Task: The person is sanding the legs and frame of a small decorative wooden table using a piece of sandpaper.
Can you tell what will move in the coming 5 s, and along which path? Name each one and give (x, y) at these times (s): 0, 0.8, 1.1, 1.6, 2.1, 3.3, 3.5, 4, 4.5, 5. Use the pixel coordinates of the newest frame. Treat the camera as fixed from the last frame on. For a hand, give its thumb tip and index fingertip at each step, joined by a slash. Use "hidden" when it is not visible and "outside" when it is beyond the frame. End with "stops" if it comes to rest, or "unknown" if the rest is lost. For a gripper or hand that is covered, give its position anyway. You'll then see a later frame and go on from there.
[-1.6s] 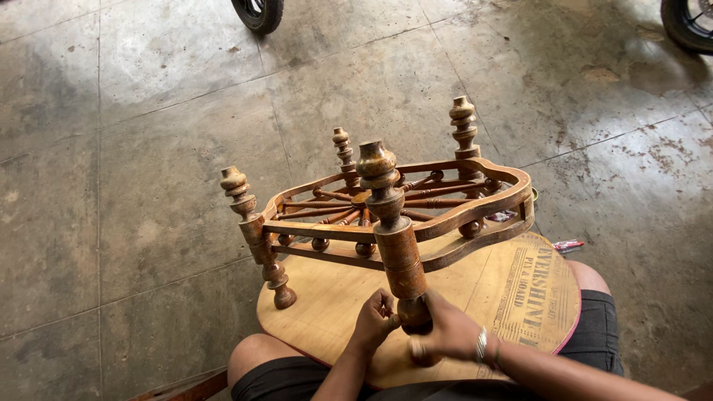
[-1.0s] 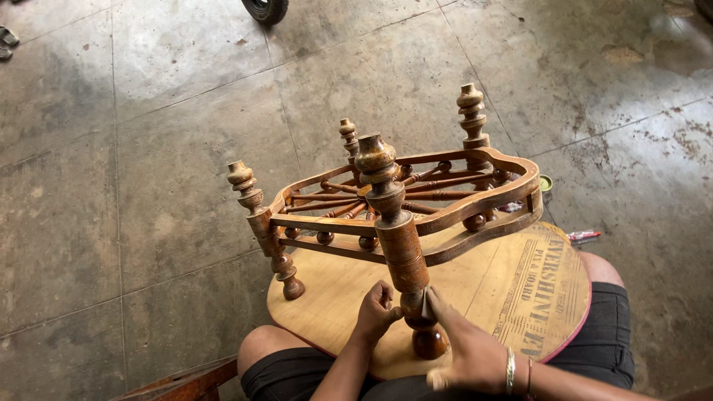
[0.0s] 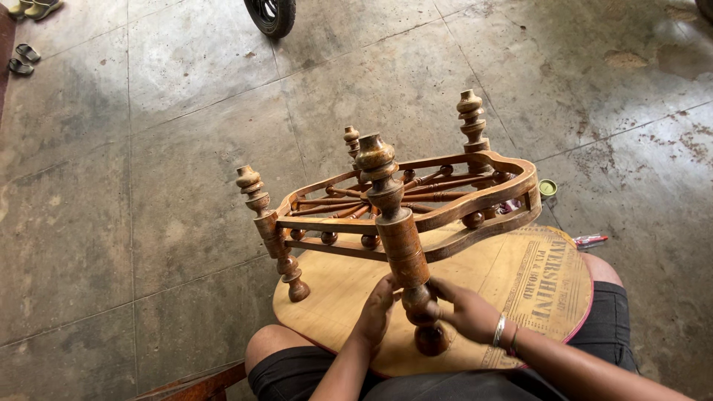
piece of sandpaper: (429, 290) (422, 278) (397, 312) (403, 307) (404, 292) (410, 299) (411, 299) (417, 295) (414, 287) (404, 291)
left hand: (391, 287)/(407, 276) (405, 283)/(423, 274) (396, 294)/(405, 283) (410, 307)/(404, 283) (411, 284)/(401, 284) (402, 287)/(409, 279) (410, 285)/(412, 275) (413, 283)/(416, 275) (418, 276)/(415, 271) (406, 277)/(407, 270)
right hand: (429, 310)/(427, 279) (421, 283)/(416, 283) (422, 280)/(414, 286) (418, 296)/(414, 287) (411, 301)/(423, 285) (419, 291)/(430, 289) (424, 293)/(430, 289) (424, 284)/(431, 282) (423, 270)/(424, 272) (415, 280)/(422, 282)

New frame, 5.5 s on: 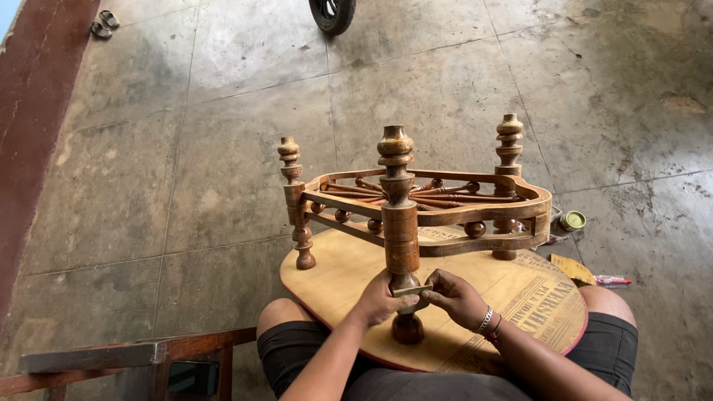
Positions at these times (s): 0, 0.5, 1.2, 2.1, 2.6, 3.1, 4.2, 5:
left hand: (420, 302)/(413, 285) (421, 302)/(417, 286) (417, 277)/(411, 275) (354, 283)/(382, 260) (355, 284)/(382, 264) (352, 284)/(381, 263) (355, 282)/(398, 271) (350, 277)/(393, 271)
right hand: (426, 294)/(429, 293) (424, 292)/(430, 285) (426, 277)/(417, 269) (448, 277)/(406, 273) (450, 265)/(402, 274) (434, 260)/(395, 272) (442, 325)/(423, 285) (419, 306)/(406, 275)

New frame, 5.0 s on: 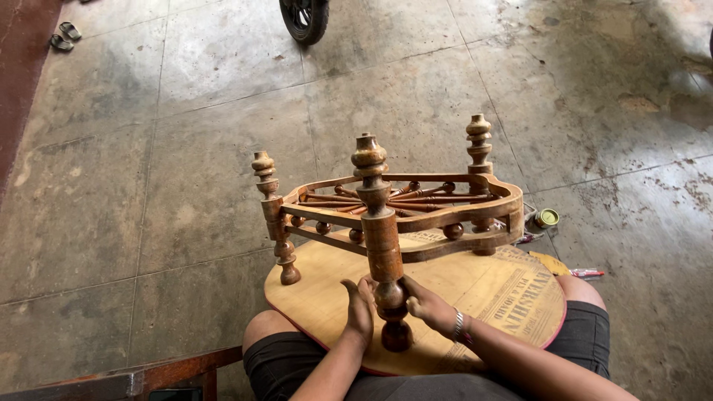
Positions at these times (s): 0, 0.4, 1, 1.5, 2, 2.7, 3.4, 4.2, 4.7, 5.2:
piece of sandpaper: (403, 290) (401, 289) (408, 286) (405, 283) (404, 282) (437, 276) (396, 282) (426, 287) (414, 302) (380, 312)
left hand: (340, 278)/(382, 272) (343, 282)/(385, 267) (389, 286)/(396, 272) (385, 282)/(392, 272) (384, 285)/(392, 277) (408, 278)/(409, 271) (347, 273)/(396, 265) (361, 291)/(371, 290) (375, 297)/(382, 296) (363, 304)/(394, 300)
right hand: (409, 303)/(395, 274) (396, 294)/(389, 272) (433, 265)/(424, 269) (426, 279)/(433, 259) (410, 288)/(414, 289) (439, 281)/(443, 273) (395, 278)/(403, 280) (429, 286)/(435, 287) (405, 290)/(405, 300) (405, 291)/(408, 285)

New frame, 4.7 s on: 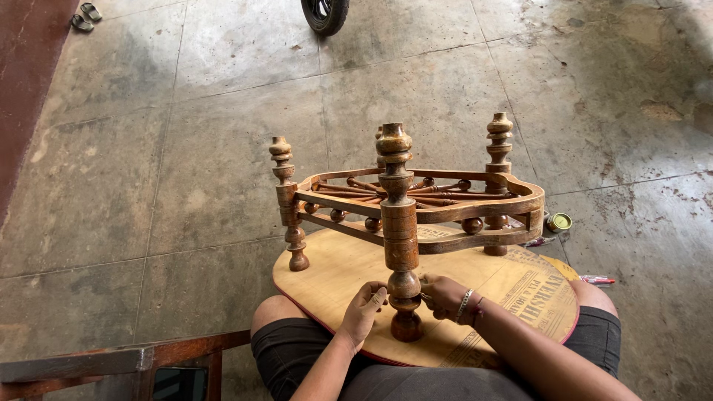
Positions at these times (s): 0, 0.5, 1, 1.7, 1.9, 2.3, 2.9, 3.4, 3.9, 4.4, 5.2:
piece of sandpaper: (423, 295) (388, 304) (422, 291) (420, 299) (421, 300) (420, 298) (418, 296) (408, 312) (396, 313) (394, 315) hidden
left hand: (385, 289)/(391, 288) (374, 295)/(403, 292) (358, 298)/(380, 277) (351, 295)/(383, 274) (354, 297)/(387, 275) (351, 293)/(386, 274) (344, 289)/(375, 273) (410, 314)/(405, 325) (391, 296)/(388, 295) (388, 302)/(381, 291) (391, 292)/(396, 292)
right hand: (414, 283)/(414, 293) (415, 283)/(417, 278) (418, 293)/(419, 286) (419, 294)/(420, 285) (414, 284)/(407, 281) (407, 280)/(399, 288) (417, 299)/(415, 287) (420, 310)/(428, 299) (412, 322)/(417, 314) (411, 314)/(420, 318) (408, 317)/(412, 296)

